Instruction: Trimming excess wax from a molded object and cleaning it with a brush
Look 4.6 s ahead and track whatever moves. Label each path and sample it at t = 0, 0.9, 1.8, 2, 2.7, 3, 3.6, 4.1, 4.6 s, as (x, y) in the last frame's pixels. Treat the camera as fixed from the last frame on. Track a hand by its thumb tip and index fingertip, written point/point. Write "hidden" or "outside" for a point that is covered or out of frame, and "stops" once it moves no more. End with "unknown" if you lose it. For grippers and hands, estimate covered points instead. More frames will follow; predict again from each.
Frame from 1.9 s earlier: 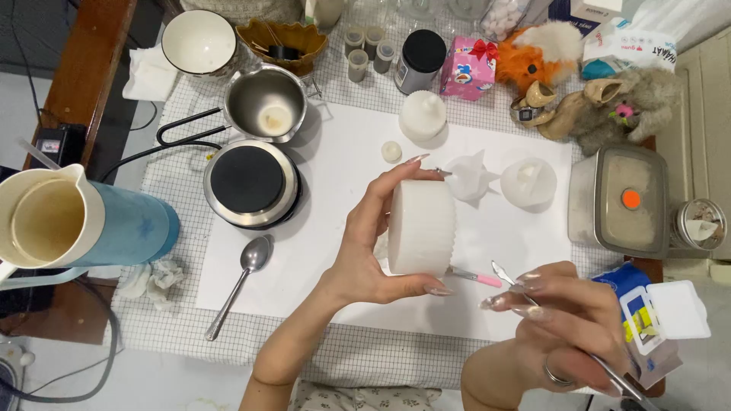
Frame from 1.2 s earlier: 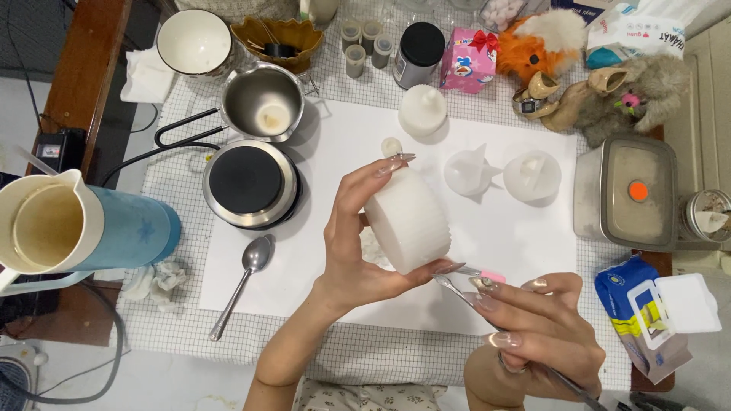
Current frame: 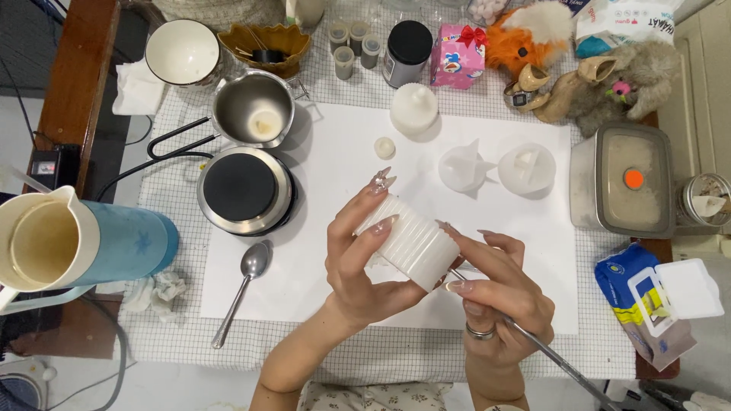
white ribbed wax candle: (409, 241) (398, 226) (416, 234) (417, 237) (405, 222) (403, 222) (404, 232) (411, 230) (414, 228)
long metal carving tool: (531, 339) (549, 344) (513, 345) (510, 349) (493, 347) (490, 343) (536, 331) (538, 330) (569, 311)
left hand: (439, 256)/(385, 228) (446, 272)/(375, 185) (456, 270)/(393, 199) (464, 272)/(393, 213) (454, 263)/(381, 178) (449, 260)/(378, 184) (454, 262)/(382, 211) (452, 255)/(388, 206) (460, 267)/(393, 188)
right hand: (477, 303)/(461, 293) (513, 359)/(513, 324) (476, 330)/(474, 321) (470, 326)/(468, 319) (448, 336)/(462, 318) (446, 324)/(449, 312) (478, 308)/(453, 290) (487, 294)/(462, 279) (518, 268)/(502, 269)

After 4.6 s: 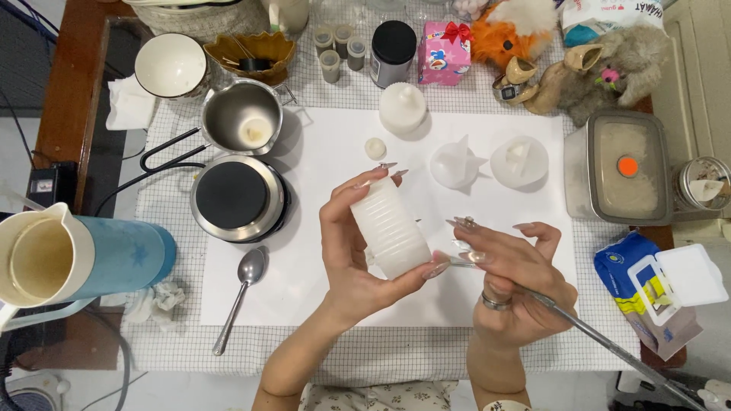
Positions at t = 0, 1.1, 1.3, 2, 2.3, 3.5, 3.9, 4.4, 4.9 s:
white ribbed wax candle: (391, 227) (391, 230) (395, 232) (391, 227) (383, 232) (401, 243) (405, 240) (387, 230) (388, 231)
long metal carving tool: (548, 304) (507, 334) (515, 332) (524, 334) (495, 341) (505, 341) (537, 331) (517, 334) (485, 341)
left hand: (439, 264)/(367, 189) (436, 258)/(362, 204) (436, 264)/(367, 208) (442, 259)/(367, 192) (434, 263)/(353, 208) (440, 279)/(375, 220) (447, 275)/(383, 211) (435, 278)/(365, 198) (438, 272)/(370, 197)
right hand: (497, 263)/(482, 265) (463, 304)/(431, 286) (465, 296)/(440, 283) (471, 315)/(449, 293) (443, 323)/(419, 300) (464, 301)/(450, 295) (480, 283)/(468, 284) (449, 313)/(424, 295) (438, 320)/(411, 295)

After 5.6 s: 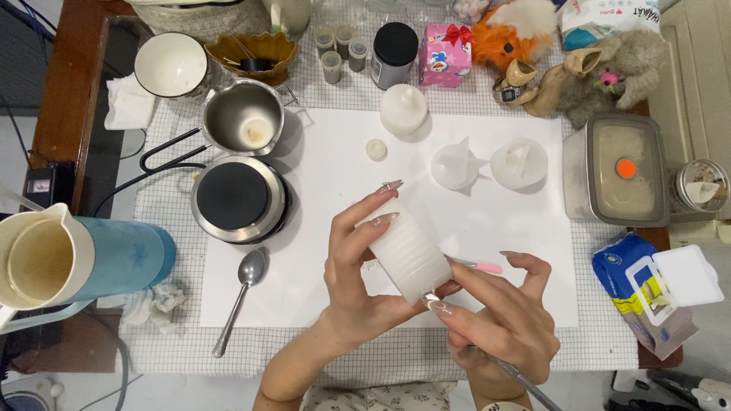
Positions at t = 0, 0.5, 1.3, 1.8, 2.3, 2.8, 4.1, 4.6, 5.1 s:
white ribbed wax candle: (408, 251) (414, 253) (419, 254) (419, 250) (420, 247) (413, 246) (427, 249) stops
long metal carving tool: (497, 358) (500, 362) (509, 356) (517, 349) (524, 345) (547, 339) (534, 348) (537, 346) (556, 339)
left hand: (456, 286)/(386, 224) (461, 291)/(392, 226) (454, 295)/(398, 226) (455, 286)/(400, 220) (460, 284)/(404, 211) (457, 282)/(388, 218) (468, 291)/(405, 222) (470, 286)/(406, 210) (469, 289)/(413, 208)
right hand: (459, 333)/(444, 313) (464, 332)/(447, 313) (483, 305)/(461, 305) (492, 295)/(463, 294) (488, 291)/(469, 289) (485, 306)/(480, 285) (490, 284)/(482, 296) (490, 280)/(481, 291) (492, 276)/(486, 286)

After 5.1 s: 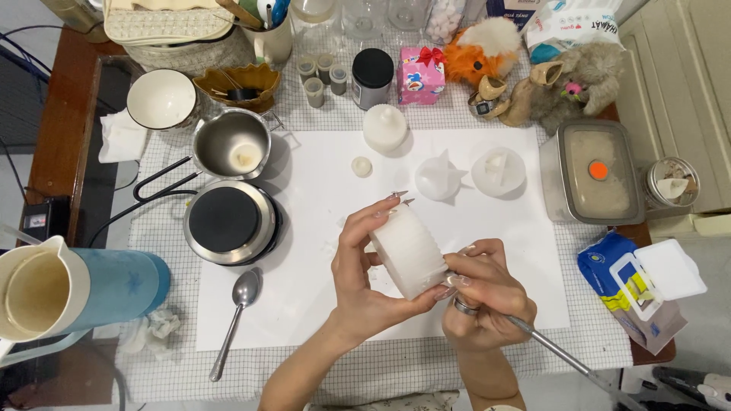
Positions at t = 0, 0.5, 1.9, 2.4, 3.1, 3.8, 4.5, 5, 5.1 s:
white ribbed wax candle: (408, 250) (373, 239) (388, 251) (394, 255) (384, 254) (366, 232) (368, 238) (367, 248) (368, 247)
long metal carving tool: (532, 332) (563, 308) (526, 312) (518, 329) (539, 313) (494, 329) (478, 331) (479, 340) (479, 339)
left hand: (447, 290)/(388, 216) (413, 277)/(350, 204) (432, 288)/(367, 227) (436, 286)/(372, 232) (429, 285)/(355, 226) (410, 266)/(343, 192) (418, 267)/(339, 208) (418, 278)/(337, 221) (419, 278)/(337, 221)
right hand: (471, 277)/(464, 287) (508, 268)/(500, 291) (449, 302)/(422, 299) (444, 280)/(422, 295) (474, 268)/(468, 268) (453, 306)/(457, 302) (435, 314)/(436, 305) (432, 330)/(425, 319) (433, 325)/(426, 314)

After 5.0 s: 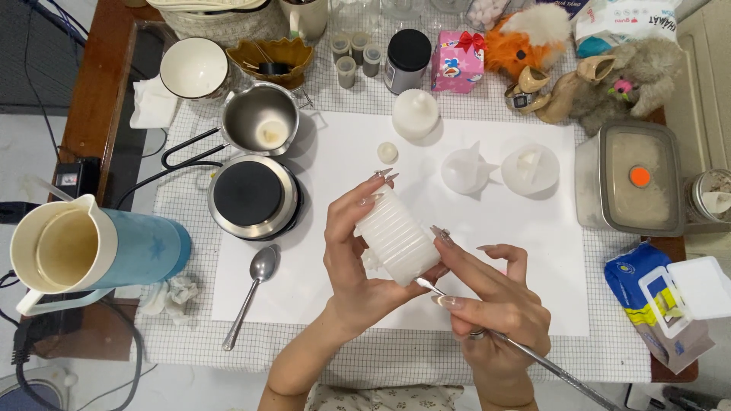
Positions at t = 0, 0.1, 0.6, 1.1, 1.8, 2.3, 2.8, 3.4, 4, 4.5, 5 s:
white ribbed wax candle: (397, 235) (399, 234) (402, 239) (418, 244) (401, 225) (403, 250) (410, 247) (420, 246) (425, 247) stops
long metal carving tool: (511, 341) (511, 340) (514, 349) (534, 348) (507, 340) (526, 346) (517, 357) (529, 354) (540, 355) (569, 344) (559, 355)
left hand: (447, 271)/(371, 204) (448, 271)/(371, 204) (452, 268)/(375, 214) (461, 276)/(391, 217) (445, 263)/(382, 187) (447, 285)/(373, 226) (459, 270)/(382, 222) (458, 280)/(388, 224) (457, 283)/(394, 225) (461, 291)/(403, 210) (457, 287)/(408, 210)
right hand: (461, 325)/(452, 313) (463, 320)/(454, 309) (466, 324)/(463, 308) (488, 303)/(493, 303) (464, 322)/(454, 296) (474, 322)/(457, 315) (474, 312)/(465, 314) (481, 301)/(470, 305) (487, 295)/(475, 300) (483, 321)/(480, 294) (485, 301)/(467, 298)

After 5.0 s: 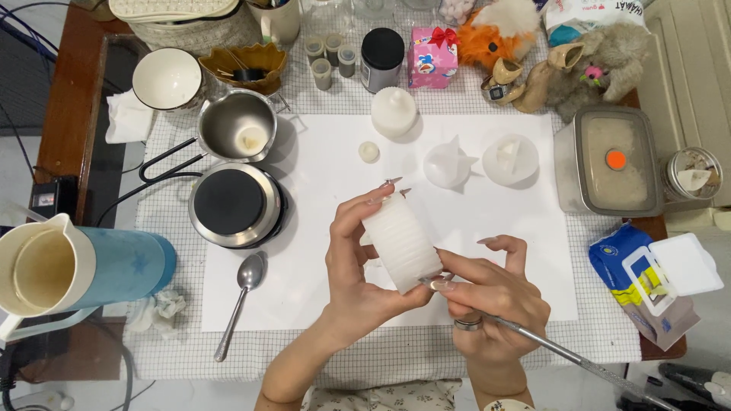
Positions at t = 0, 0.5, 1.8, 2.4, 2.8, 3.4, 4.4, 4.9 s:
white ribbed wax candle: (402, 242) (402, 235) (397, 229) (398, 229) (399, 237) (380, 228) (386, 244) (381, 239)
long metal carving tool: (537, 339) (549, 325) (525, 331) (541, 325) (547, 305) (507, 330) (477, 337) (476, 334)
left hand: (436, 280)/(381, 207) (443, 272)/(379, 202) (429, 260)/(368, 201) (434, 261)/(371, 203) (439, 276)/(371, 202) (418, 265)/(351, 194) (423, 275)/(351, 224) (417, 263)/(350, 218)
right hand: (465, 292)/(446, 290) (469, 269)/(463, 277) (451, 266)/(441, 265) (465, 275)/(450, 261) (467, 278)/(477, 243) (442, 289)/(427, 277) (442, 304)/(461, 295) (429, 297)/(465, 298)

